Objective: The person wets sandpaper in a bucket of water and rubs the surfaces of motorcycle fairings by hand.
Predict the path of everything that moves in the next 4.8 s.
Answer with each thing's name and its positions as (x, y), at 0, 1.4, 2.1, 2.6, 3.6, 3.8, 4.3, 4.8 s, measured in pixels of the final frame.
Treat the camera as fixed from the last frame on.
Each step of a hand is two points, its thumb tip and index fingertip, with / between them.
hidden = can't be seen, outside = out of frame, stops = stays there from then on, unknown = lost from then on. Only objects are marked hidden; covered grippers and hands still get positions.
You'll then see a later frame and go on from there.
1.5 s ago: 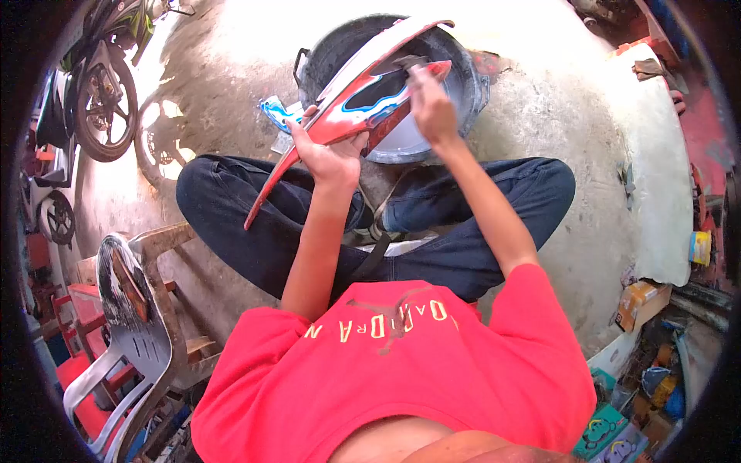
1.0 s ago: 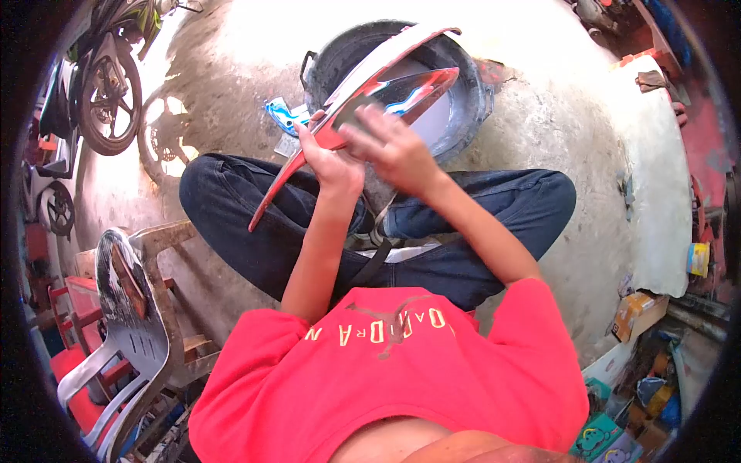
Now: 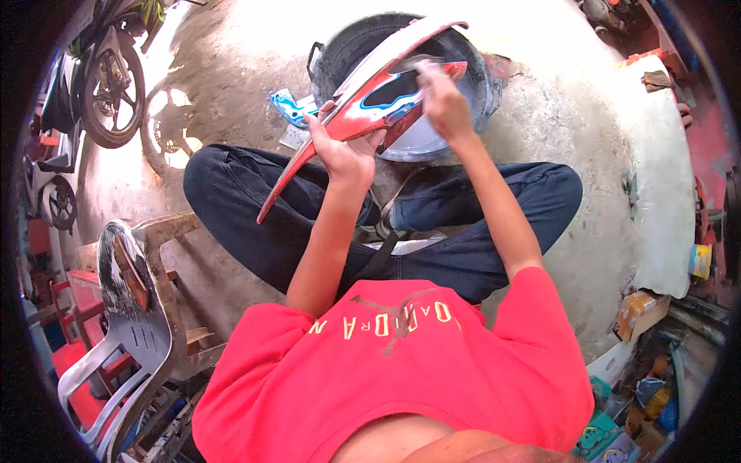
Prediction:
dark piece of sandpaper: (419, 65) (404, 81) (441, 63) (419, 72) (377, 92) (424, 68) (362, 117) (360, 123)
right hand: (424, 83)/(418, 66) (402, 98)/(396, 80) (435, 78)/(434, 66) (416, 88)/(413, 71) (390, 110)/(374, 96) (424, 84)/(421, 69) (378, 140)/(360, 122) (382, 142)/(363, 125)

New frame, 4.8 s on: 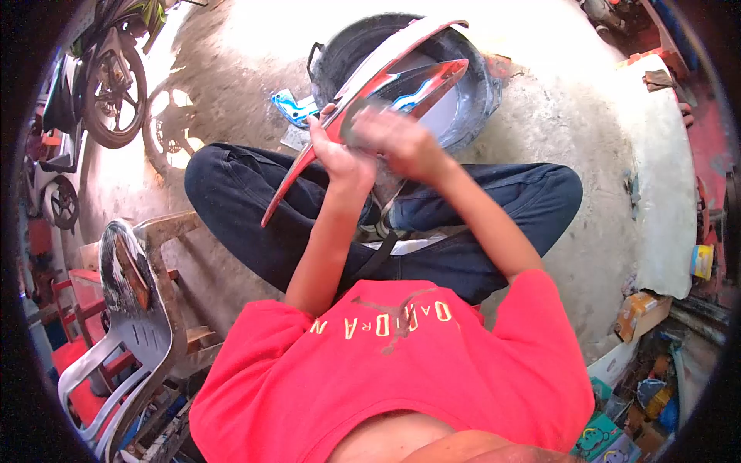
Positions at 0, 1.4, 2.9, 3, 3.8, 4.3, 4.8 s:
dark piece of sandpaper: (358, 123) (433, 69) (363, 119) (388, 94) (422, 86) (407, 100) (380, 111)
right hand: (381, 142)/(361, 125) (441, 64)/(441, 56) (371, 142)/(367, 99) (383, 128)/(384, 83) (427, 99)/(427, 77) (410, 109)/(405, 101) (389, 125)/(370, 99)

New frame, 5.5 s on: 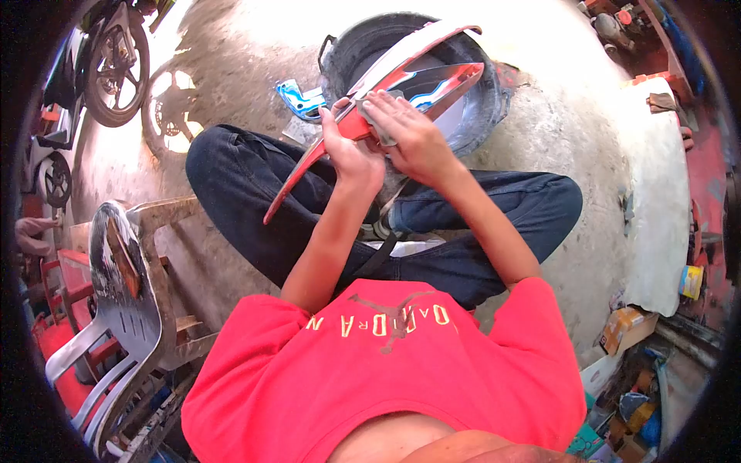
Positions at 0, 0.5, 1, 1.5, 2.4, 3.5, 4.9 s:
red motorcycle fairing with blue and black decal: (368, 105) (372, 108) (378, 108) (391, 108) (391, 105) (381, 107) (380, 105)
dark piece of sandpaper: (377, 119) (419, 80) (379, 125) (434, 84) (450, 81) (387, 111) (367, 125)
left hand: (319, 111)/(348, 99) (329, 106)/(355, 96) (334, 109)/(360, 95) (346, 109)/(373, 96) (344, 103)/(370, 93) (348, 107)/(363, 90) (325, 110)/(362, 92)
right hand: (392, 129)/(374, 101) (419, 93)/(414, 66) (397, 140)/(380, 112) (432, 104)/(424, 74) (460, 80)/(454, 76) (391, 129)/(383, 101) (390, 133)/(375, 108)

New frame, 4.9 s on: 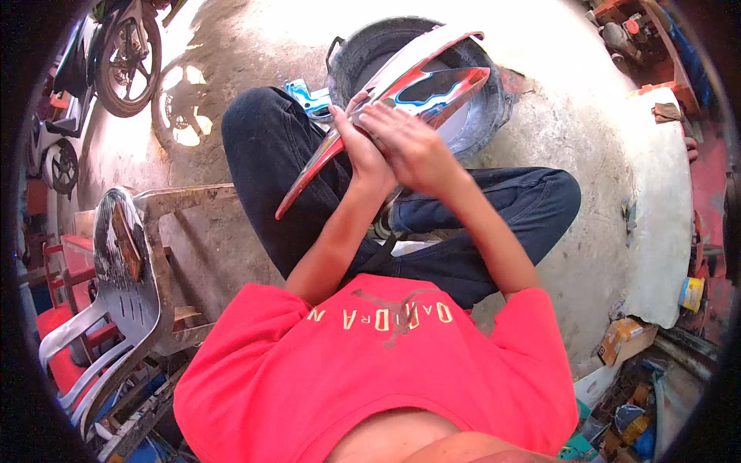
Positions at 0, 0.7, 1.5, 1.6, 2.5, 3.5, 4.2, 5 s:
red motorcycle fairing with blue and black decal: (381, 104) (385, 104) (397, 102) (398, 101) (395, 97) (393, 101) stops
dark piece of sandpaper: (367, 123) (408, 104) (451, 75) (396, 107) (437, 83) (462, 75) (454, 88) (444, 96)
left hand: (329, 107)/(365, 92) (335, 105)/(365, 91) (353, 106)/(371, 93) stops
right hand: (390, 131)/(375, 107) (411, 130)/(397, 104) (447, 94)/(445, 70) (406, 138)/(387, 111) (436, 109)/(434, 84) (477, 69)/(465, 66) (446, 88)/(451, 79) (435, 98)/(461, 81)

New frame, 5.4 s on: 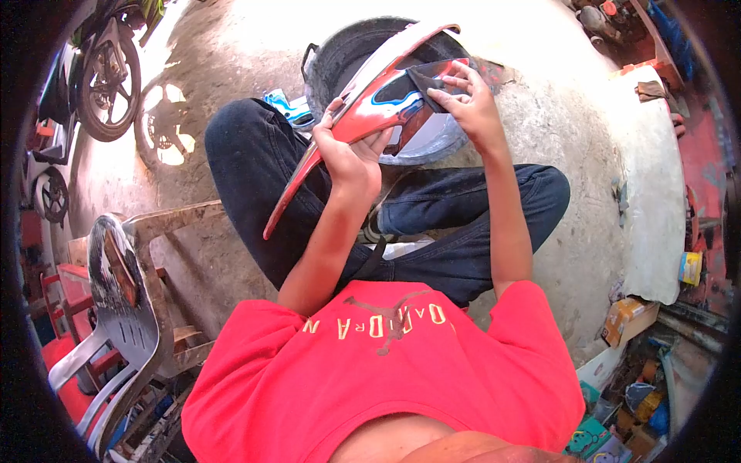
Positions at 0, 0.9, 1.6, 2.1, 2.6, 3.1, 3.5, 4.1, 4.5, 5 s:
dark piece of sandpaper: (433, 83) (425, 96) (432, 90) (417, 75) (402, 93) (420, 77) (423, 72) (393, 97) (434, 71) (381, 107)
right hand: (431, 90)/(449, 67) (428, 96)/(434, 85) (439, 95)/(439, 88) (428, 81)/(421, 66) (417, 96)/(409, 80) (423, 89)/(421, 75) (430, 78)/(429, 68) (406, 111)/(393, 97) (441, 83)/(434, 69) (403, 114)/(389, 101)

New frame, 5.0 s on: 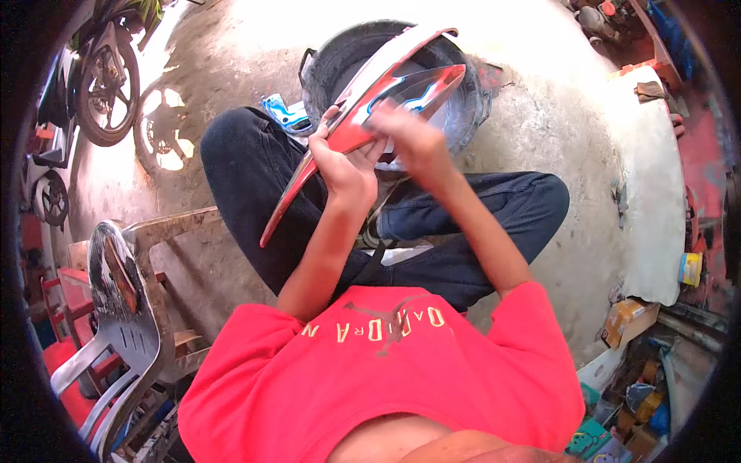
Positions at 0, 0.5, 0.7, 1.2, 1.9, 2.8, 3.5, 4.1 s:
dark piece of sandpaper: (377, 115) (439, 73) (436, 75) (406, 93) (390, 98) (425, 78) (406, 81) (427, 76)
right hand: (400, 122)/(386, 109) (434, 62)/(439, 60) (426, 72)/(438, 67) (413, 109)/(404, 89) (404, 121)/(390, 99) (426, 94)/(420, 76) (405, 106)/(400, 84) (423, 94)/(416, 75)

